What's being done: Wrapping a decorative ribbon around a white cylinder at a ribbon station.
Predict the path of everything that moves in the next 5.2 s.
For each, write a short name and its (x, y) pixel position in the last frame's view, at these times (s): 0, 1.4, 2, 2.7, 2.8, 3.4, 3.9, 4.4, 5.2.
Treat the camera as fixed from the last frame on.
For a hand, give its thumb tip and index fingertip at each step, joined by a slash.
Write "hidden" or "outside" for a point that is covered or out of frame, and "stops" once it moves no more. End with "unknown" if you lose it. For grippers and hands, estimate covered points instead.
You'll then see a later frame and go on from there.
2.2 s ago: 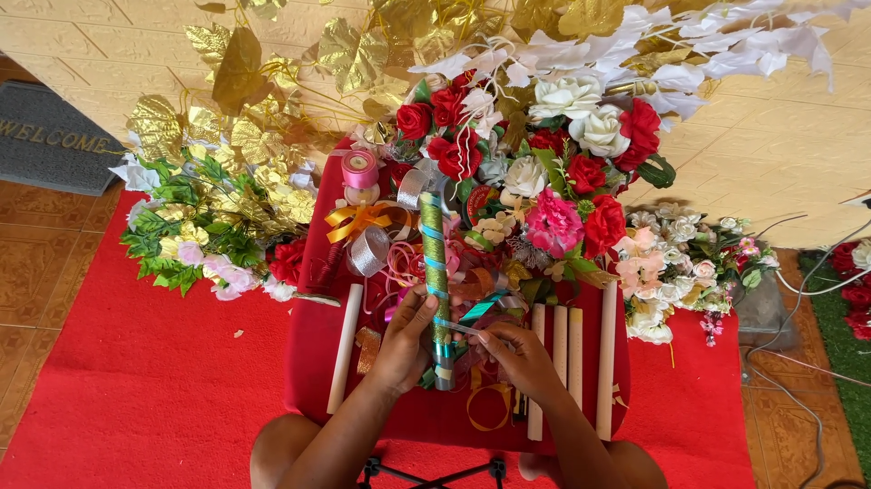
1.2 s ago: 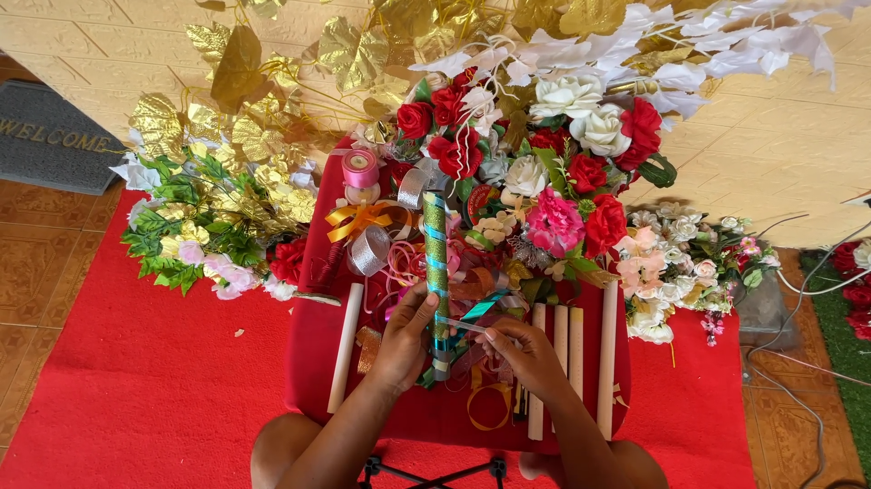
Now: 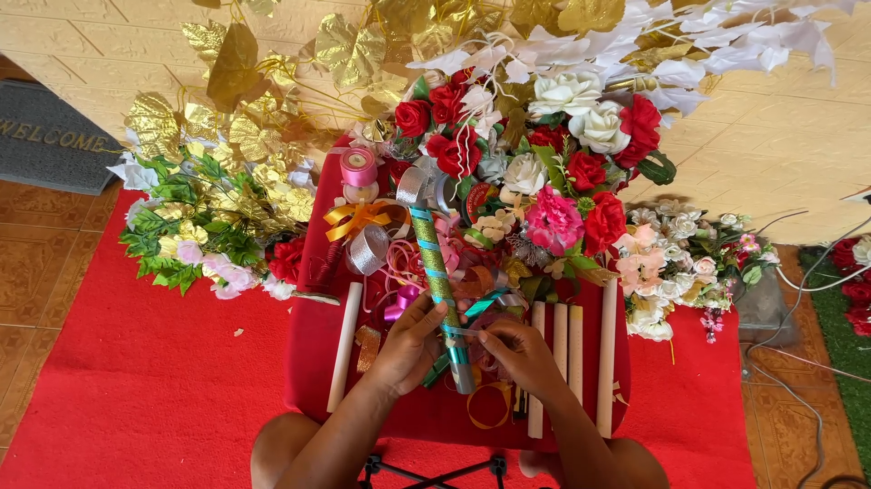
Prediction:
gold and teal ribbon-wrapped tube: (441, 296) (448, 310) (448, 309) (412, 285) (412, 287) (401, 287) (395, 280) (409, 287) (441, 294)
thin silver ribbon strip: (464, 331) (475, 342) hidden hidden hidden (448, 339) (455, 341) (484, 334) (501, 324)
left hand: (442, 305)/(455, 287) (453, 321)/(462, 299) (456, 331)/(462, 298) (425, 290)/(423, 281) (422, 295)/(422, 280) (420, 298)/(413, 281) (419, 293)/(408, 277) (430, 300)/(418, 276) (457, 311)/(452, 286)
right hand: (481, 337)/(478, 346) (485, 335)/(481, 354) (478, 350)/(466, 347) (484, 339)/(473, 319) (463, 353)/(461, 326) (449, 366)/(438, 361) (465, 370)/(449, 369) (513, 354)/(494, 351) (560, 340)/(534, 307)

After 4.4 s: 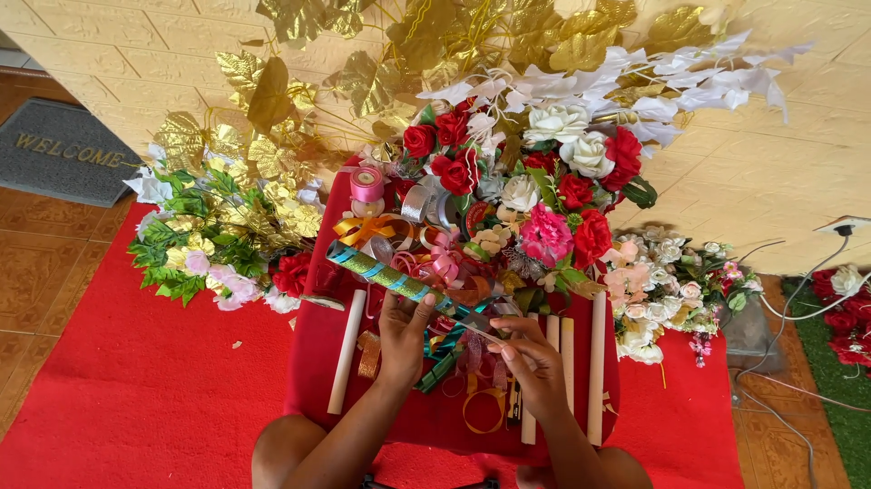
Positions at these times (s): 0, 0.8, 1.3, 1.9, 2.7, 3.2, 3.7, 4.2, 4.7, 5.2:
gold and teal ribbon-wrapped tube: (410, 289) (439, 296) (447, 303) (450, 308) (431, 299) (431, 298) (429, 297) (433, 299) (439, 302) (440, 304)
left hand: (429, 301)/(418, 280) (453, 311)/(449, 290) (459, 308)/(455, 294) (454, 316)/(457, 296) (445, 313)/(441, 297) (450, 314)/(444, 290) (449, 311)/(443, 287) (456, 314)/(454, 291) (459, 322)/(455, 302) (461, 322)/(461, 296)
right hand: (504, 349)/(487, 348) (547, 338)/(524, 308) (528, 332)/(519, 300) (508, 323)/(511, 307) (461, 345)/(457, 336) (467, 350)/(458, 346) (472, 354)/(462, 350) (490, 345)/(480, 332) (514, 354)/(493, 316) (502, 353)/(488, 315)

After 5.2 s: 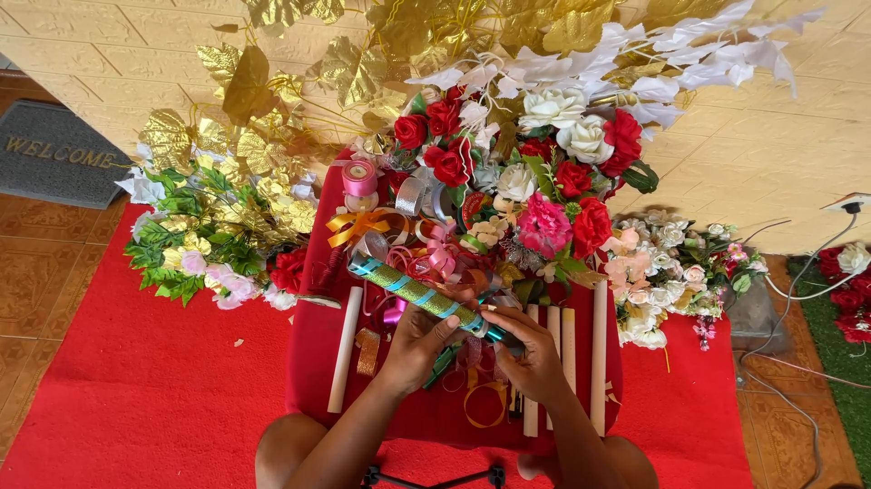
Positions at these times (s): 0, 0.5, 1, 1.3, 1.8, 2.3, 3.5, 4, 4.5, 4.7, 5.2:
gold and teal ribbon-wrapped tube: (434, 303) (429, 306) (428, 302) (426, 302) (418, 303) (412, 303) (411, 298) (410, 297) (408, 298) (409, 292) (448, 293)
left hand: (456, 322)/(455, 294) (459, 334)/(453, 292) (474, 341)/(469, 313) (472, 337)/(471, 315) (466, 341)/(462, 311) (465, 339)/(457, 305) (463, 337)/(459, 296) (463, 337)/(460, 293) (459, 330)/(455, 294) (456, 328)/(452, 291) (466, 362)/(464, 302)
right hand: (499, 351)/(484, 313) (483, 353)/(479, 319) (479, 349)/(474, 322) (475, 350)/(473, 320) (503, 340)/(481, 330) (487, 350)/(475, 331) (495, 341)/(472, 329) (488, 345)/(476, 324) (477, 346)/(473, 319) (472, 345)/(465, 321) (489, 338)/(476, 314)

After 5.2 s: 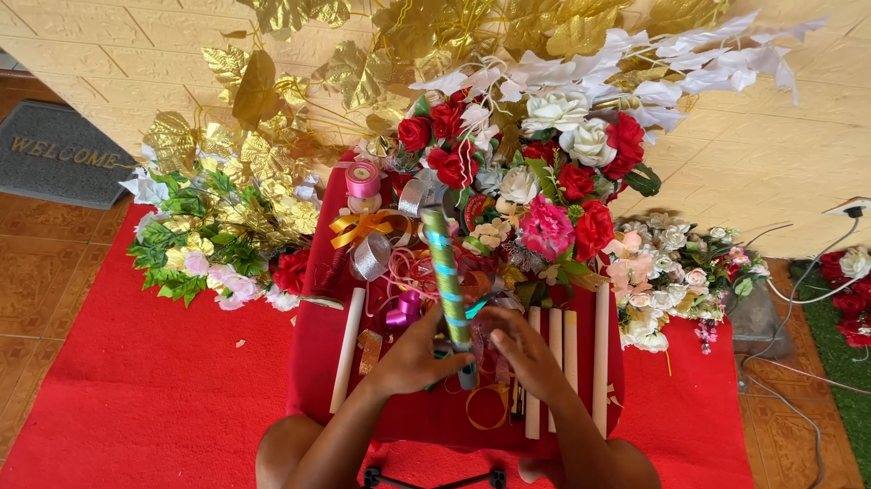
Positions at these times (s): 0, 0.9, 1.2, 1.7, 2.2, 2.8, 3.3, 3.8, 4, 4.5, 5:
gold and teal ribbon-wrapped tube: (450, 292) (525, 336) (524, 336) (521, 345) (523, 337) (526, 341) (526, 341) (526, 338) (526, 338) (517, 353) (512, 361)
left hand: (468, 361)/(466, 301) (507, 394)/(504, 336) (512, 388)/(511, 340) (518, 399)/(512, 347) (510, 387)/(503, 339) (511, 379)/(499, 340) (510, 375)/(498, 340) (509, 375)/(496, 344) (509, 376)/(497, 343) (515, 394)/(514, 352) (505, 392)/(529, 365)
right hand: (491, 337)/(478, 313) (539, 321)/(541, 295) (541, 323)/(538, 293) (556, 318)/(537, 286) (548, 318)/(543, 287) (559, 315)/(542, 290) (562, 313)/(541, 293) (562, 311)/(539, 291) (566, 312)/(541, 291) (553, 315)/(548, 292) (551, 318)/(538, 294)

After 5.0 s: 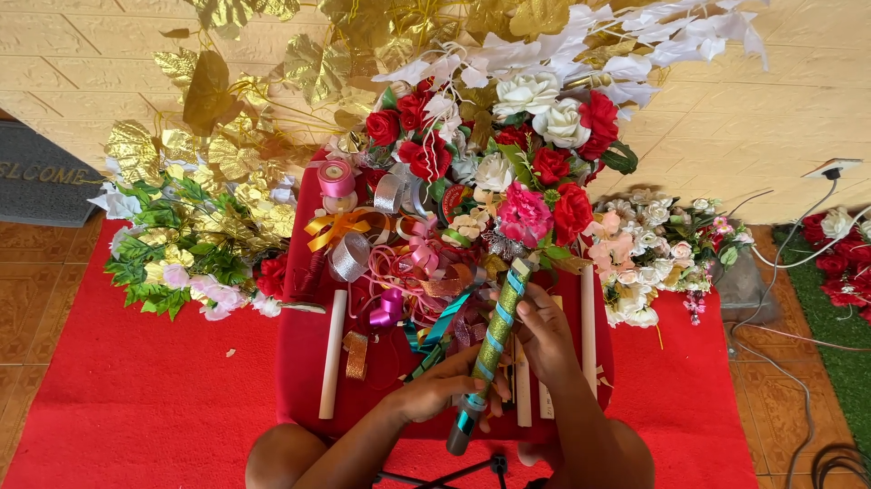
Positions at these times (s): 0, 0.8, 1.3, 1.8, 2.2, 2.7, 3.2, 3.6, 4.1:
gold and teal ribbon-wrapped tube: (490, 353) (509, 313) (547, 294) (542, 271) (516, 298) (497, 295) (477, 298) (478, 307) (471, 336)
left hand: (484, 385)/(507, 355) (428, 315)/(446, 305) (415, 311)/(426, 309) (383, 295)/(389, 289) (362, 294)/(371, 289) (392, 304)/(396, 297) (468, 337)/(460, 306) (474, 341)/(468, 318) (472, 353)/(475, 327)
right hand: (526, 307)/(513, 284) (546, 291)/(550, 269) (565, 300)/(589, 271) (569, 257)/(602, 224) (533, 266)/(557, 227) (522, 264)/(525, 230) (498, 282)/(504, 252) (507, 293)/(504, 262) (507, 307)/(500, 286)

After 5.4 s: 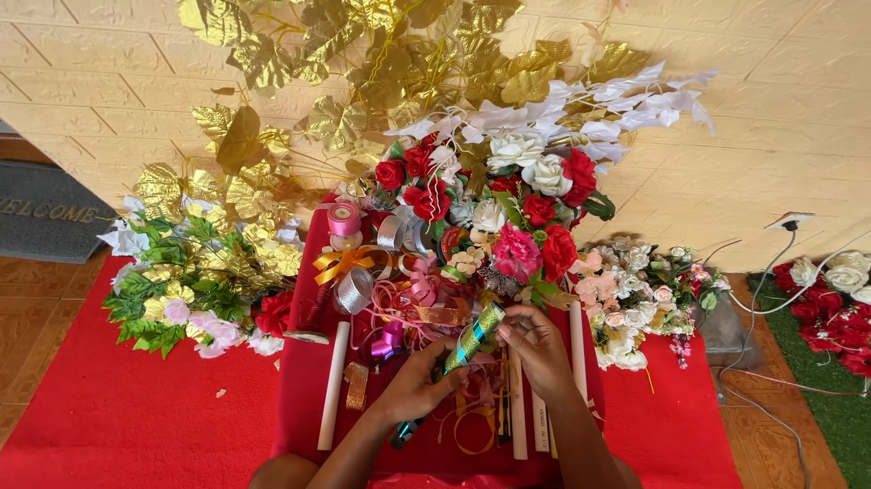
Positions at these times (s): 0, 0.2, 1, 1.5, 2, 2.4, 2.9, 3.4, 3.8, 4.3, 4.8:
gold and teal ribbon-wrapped tube: (452, 367) (454, 369) (452, 363) (450, 362) (457, 364) (456, 396) (443, 358) (456, 357) (462, 365) stops
thin silver ribbon strip: hidden hidden hidden (505, 322) (504, 325) (489, 355) (485, 327) (487, 323) stops
left hand: (465, 376)/(469, 356) (467, 377)/(470, 360) (464, 375)/(467, 352) (464, 373)/(464, 350) (465, 373)/(471, 355) (457, 412)/(464, 399) (461, 364)/(453, 336) (464, 362)/(457, 343) (473, 370)/(460, 347) stops
right hand: (503, 331)/(504, 313) (502, 333)/(503, 313) (513, 329)/(515, 311) (519, 325)/(523, 311) (530, 318)/(533, 306) (528, 326)/(529, 314) (509, 345)/(510, 323) (501, 334)/(503, 324) stops

